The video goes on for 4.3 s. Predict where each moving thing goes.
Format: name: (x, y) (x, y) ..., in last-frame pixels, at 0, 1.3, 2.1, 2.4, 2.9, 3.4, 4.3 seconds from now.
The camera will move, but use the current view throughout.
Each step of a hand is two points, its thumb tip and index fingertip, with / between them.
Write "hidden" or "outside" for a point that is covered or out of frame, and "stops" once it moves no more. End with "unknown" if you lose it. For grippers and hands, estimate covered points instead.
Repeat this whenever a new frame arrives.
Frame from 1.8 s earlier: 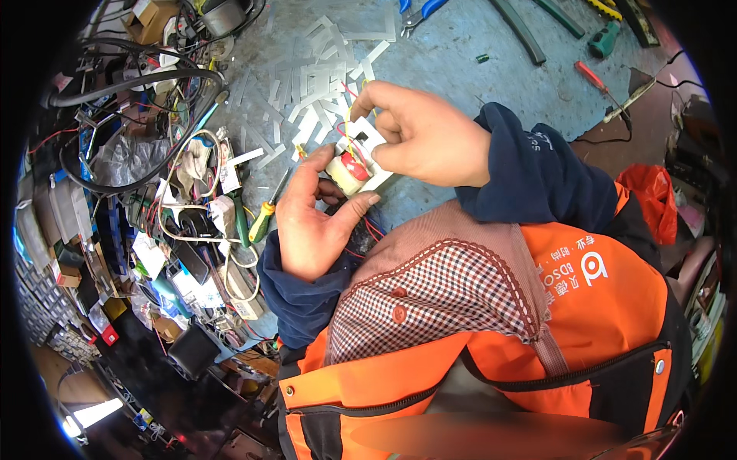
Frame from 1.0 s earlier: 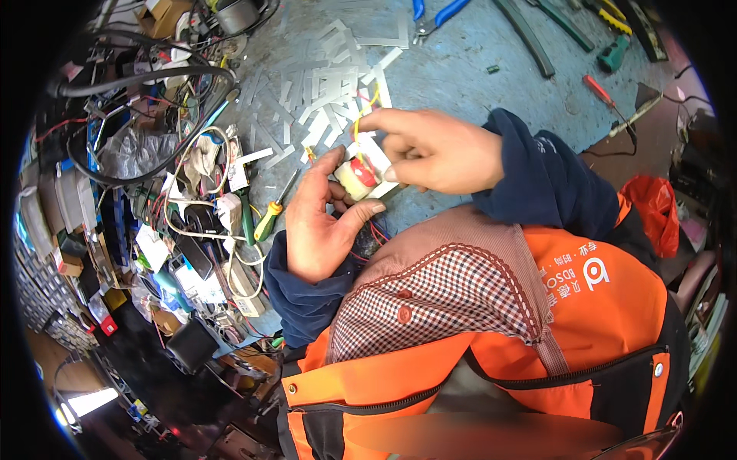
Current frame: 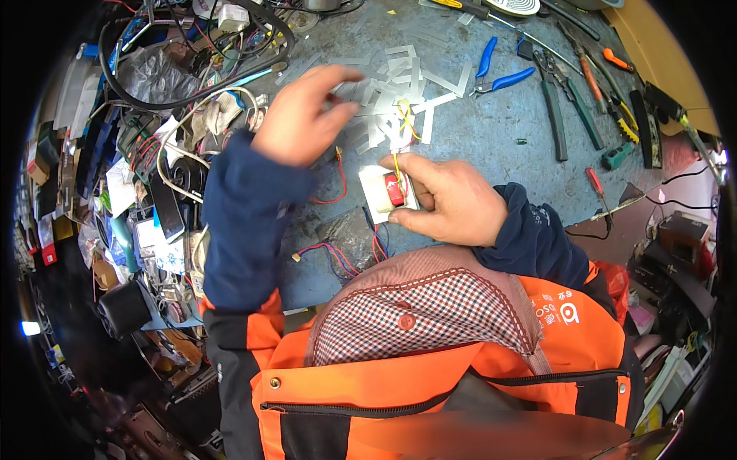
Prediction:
left hand: (349, 113)/(355, 79) (364, 184)/(371, 179) (364, 188)/(363, 154) (375, 195)/(380, 155) (395, 221)/(383, 167) (391, 223)/(378, 169) (388, 223)/(375, 165)
right hand: (401, 217)/(391, 168) (413, 213)/(396, 158) (419, 210)/(391, 156) (427, 207)/(391, 149) (407, 73)/(416, 42) (451, 24)/(447, 12) (469, 57)/(470, 34)

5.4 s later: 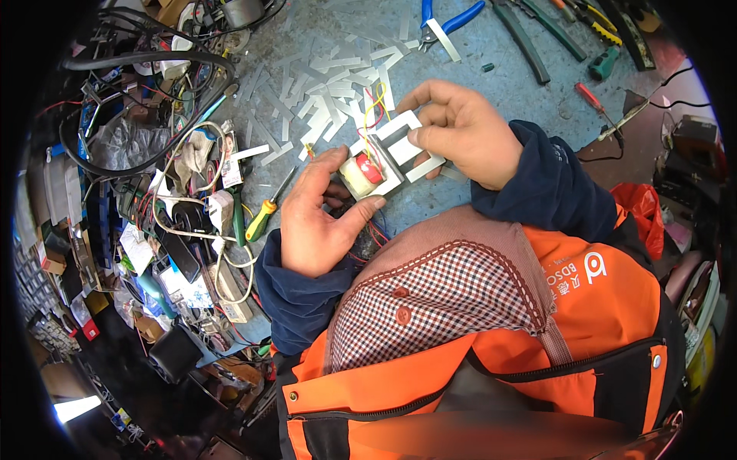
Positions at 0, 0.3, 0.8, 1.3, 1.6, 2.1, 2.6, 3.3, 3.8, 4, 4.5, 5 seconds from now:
E-shaped steel lamination: (409, 146) (400, 158) (392, 153) (390, 155) (385, 159) (385, 160) hidden hidden hidden hidden hidden hidden
left hand: (376, 205)/(346, 153) (374, 203)/(343, 153) (373, 205)/(343, 151) (373, 204)/(343, 152) (372, 204)/(343, 153) (377, 207)/(342, 150) (385, 210)/(349, 148) (331, 174)/(314, 134) (351, 77)/(350, 36) (319, 66)/(311, 53) (329, 91)/(306, 53) (326, 75)/(314, 58)
right hand: (409, 140)/(393, 119) (395, 148)/(379, 129) (385, 141)/(372, 122) (382, 145)/(371, 125) (381, 148)/(372, 125) (384, 152)/(373, 130) (389, 159)/(372, 136) (402, 206)/(364, 143) (400, 205)/(358, 143) (399, 202)/(351, 137) (401, 202)/(352, 136) (399, 204)/(359, 142)

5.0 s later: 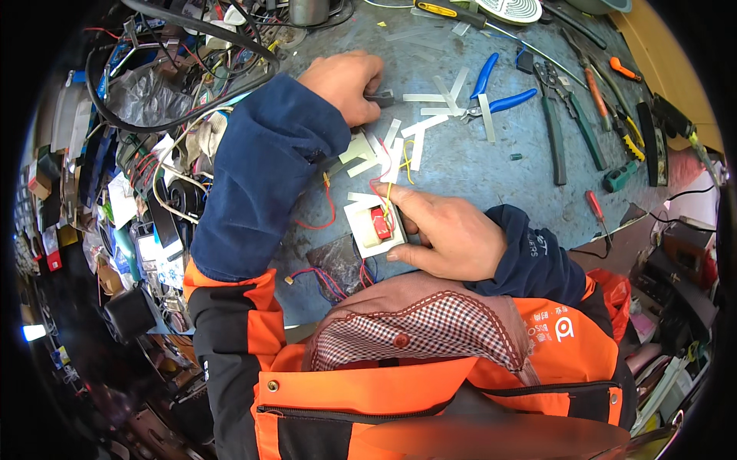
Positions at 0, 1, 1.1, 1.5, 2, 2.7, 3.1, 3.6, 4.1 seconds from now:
small transformer with red and yellow coil: (375, 224) (378, 221) (379, 221) (393, 207) (414, 196) (421, 191) (424, 189) (407, 202) (398, 208)
E-shaped steel lamination: hidden (324, 92) (319, 98) (322, 207) (359, 220) (369, 215) (376, 211) hidden hidden
left hand: (368, 106)/(362, 85) (328, 89)/(311, 85) (323, 95)/(322, 82) (315, 211)/(310, 179) (355, 213)/(353, 192) (365, 208)/(360, 189) (371, 205)/(360, 180) (359, 215)/(353, 181) (351, 225)/(351, 176)
right hand: (399, 256)/(381, 188) (396, 261)/(381, 187) (394, 260)/(378, 184) (394, 250)/(375, 182) (402, 239)/(382, 186) (400, 239)/(386, 181) (406, 236)/(390, 179) (415, 236)/(374, 173) (417, 230)/(385, 167)

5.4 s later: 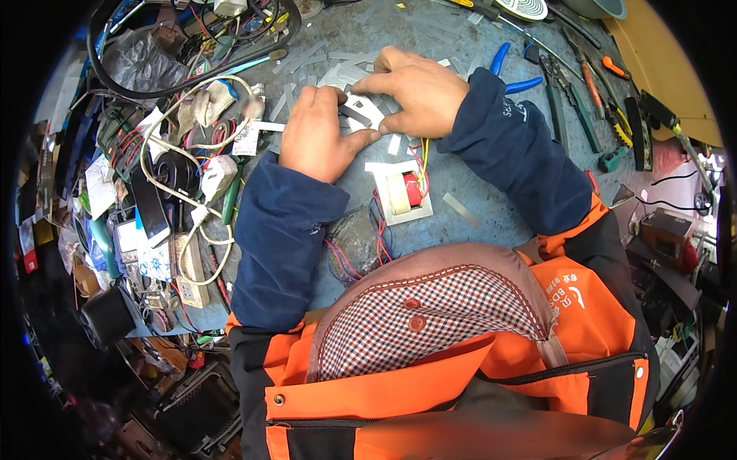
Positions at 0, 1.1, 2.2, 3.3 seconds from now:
small transformer with red and yellow coil: (404, 192) (374, 188) (368, 191) (351, 191)
E-shaped steel lamination: (363, 112) (429, 180) (413, 183) (396, 189)
left hand: (369, 135)/(340, 99) (387, 223)/(376, 167) (383, 225)/(373, 167) (372, 227)/(359, 164)
right hand: (387, 123)/(359, 85) (432, 173)/(418, 155) (412, 173)/(400, 150) (405, 171)/(397, 148)

